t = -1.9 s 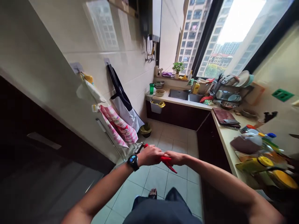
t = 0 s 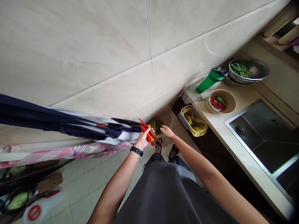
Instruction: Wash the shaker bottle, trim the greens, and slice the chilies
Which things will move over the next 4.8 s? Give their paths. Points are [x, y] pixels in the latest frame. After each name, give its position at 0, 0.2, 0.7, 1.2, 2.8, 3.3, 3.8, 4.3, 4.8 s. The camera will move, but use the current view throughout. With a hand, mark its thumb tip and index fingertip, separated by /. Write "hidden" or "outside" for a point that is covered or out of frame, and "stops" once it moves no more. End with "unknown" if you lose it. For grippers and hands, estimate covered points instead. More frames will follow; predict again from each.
bunch of red chilies: [149, 134] [151, 132] [159, 130] [158, 130] [166, 148] [167, 147] [176, 138] [194, 119] [223, 129]
left hand: [151, 127]/[150, 128] [152, 125]/[150, 126] [162, 125]/[159, 125] [159, 124]/[157, 125] [161, 143]/[161, 144] [162, 143]/[162, 144] unknown
right hand: [160, 129]/[160, 128] [164, 141]/[162, 138] [168, 138]/[169, 142] [170, 137]/[171, 140] [157, 129]/[156, 130] [156, 129]/[156, 130] [187, 127]/[184, 126] [205, 133]/[205, 132] [227, 139]/[226, 138]

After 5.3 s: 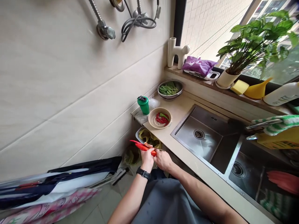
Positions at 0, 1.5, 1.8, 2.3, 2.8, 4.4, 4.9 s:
bunch of red chilies: [145, 148] [139, 137] [144, 124] [145, 130] [142, 132] [136, 137] [136, 138]
green chili: [164, 116] [162, 115] [159, 117] [154, 130] [149, 132] [138, 134] [137, 133]
left hand: [153, 148]/[147, 146] [145, 135]/[143, 135] [152, 127]/[149, 125] [155, 129]/[151, 128] [151, 129]/[149, 130] [137, 130]/[136, 130] [137, 131]/[138, 131]
right hand: [155, 156]/[156, 155] [161, 115]/[161, 114] [160, 116]/[164, 116] [157, 134]/[156, 136] [155, 134]/[156, 138] [151, 146]/[150, 146] [148, 138]/[149, 137]

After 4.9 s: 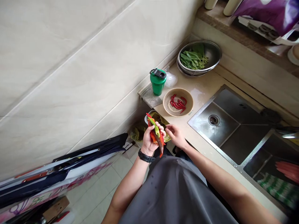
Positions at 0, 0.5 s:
bunch of red chilies: [155, 135] [197, 137]
green chili: [155, 127] [201, 133]
left hand: [156, 125]/[155, 124] [208, 132]/[201, 131]
right hand: [167, 131]/[166, 128] [207, 143]/[203, 139]

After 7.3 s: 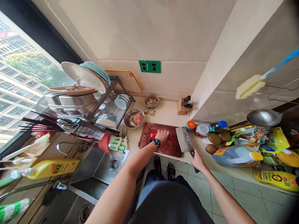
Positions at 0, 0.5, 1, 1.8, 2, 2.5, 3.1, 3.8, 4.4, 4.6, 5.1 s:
bunch of red chilies: [159, 135] [164, 132] stops
green chili: hidden [172, 134] [162, 141] [154, 144] [154, 144] [155, 139] [153, 139] stops
cleaver with black handle: [186, 142] [183, 135] [181, 131] [156, 130] [151, 129] [151, 124] [152, 126] [148, 124] stops
left hand: [165, 135]/[168, 132] [169, 136]/[171, 132] [159, 139]/[161, 139] [152, 146]/[154, 144] [152, 145]/[155, 144] [156, 144]/[159, 143] [152, 141]/[154, 139] [151, 142]/[153, 143] stops
right hand: [190, 154]/[190, 153] [192, 160]/[192, 158] [190, 155]/[190, 153] [166, 147]/[165, 147] [163, 148]/[161, 147] [162, 146]/[161, 142] [163, 147]/[161, 144] [160, 147]/[158, 143] stops

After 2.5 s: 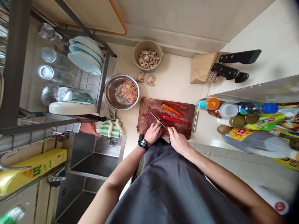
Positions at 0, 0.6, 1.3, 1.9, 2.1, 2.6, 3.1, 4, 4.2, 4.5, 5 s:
cleaver with black handle: [160, 121] [162, 124] [155, 121] [155, 117] [154, 118] [153, 118] [152, 116] [152, 120] [153, 120] [154, 117] [150, 117]
left hand: [161, 129]/[164, 126] [155, 126]/[157, 123] [154, 127]/[157, 127] [154, 126]/[158, 126] [155, 127]/[157, 128] [155, 127]/[158, 126] [155, 127]/[158, 125] [153, 126]/[154, 128] [153, 126]/[154, 127] [152, 126]/[155, 125] [152, 126]/[156, 125]
right hand: [171, 135]/[167, 128] [172, 136]/[168, 130] [168, 137]/[164, 130] [168, 135]/[163, 128] [166, 137]/[163, 131] [166, 133]/[163, 129] [165, 132]/[162, 131] [165, 135]/[163, 131] [165, 135]/[163, 133] [165, 132]/[162, 129] [164, 130]/[161, 129]

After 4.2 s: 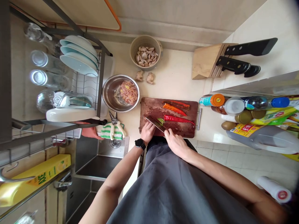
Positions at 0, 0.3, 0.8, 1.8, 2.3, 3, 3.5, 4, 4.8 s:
left hand: [155, 126]/[157, 128] [155, 127]/[158, 125] [155, 127]/[158, 125] [156, 127]/[158, 127] [154, 127]/[157, 124] [154, 128]/[157, 127] [154, 129]/[158, 127] [153, 131]/[157, 128] [153, 132]/[157, 128]

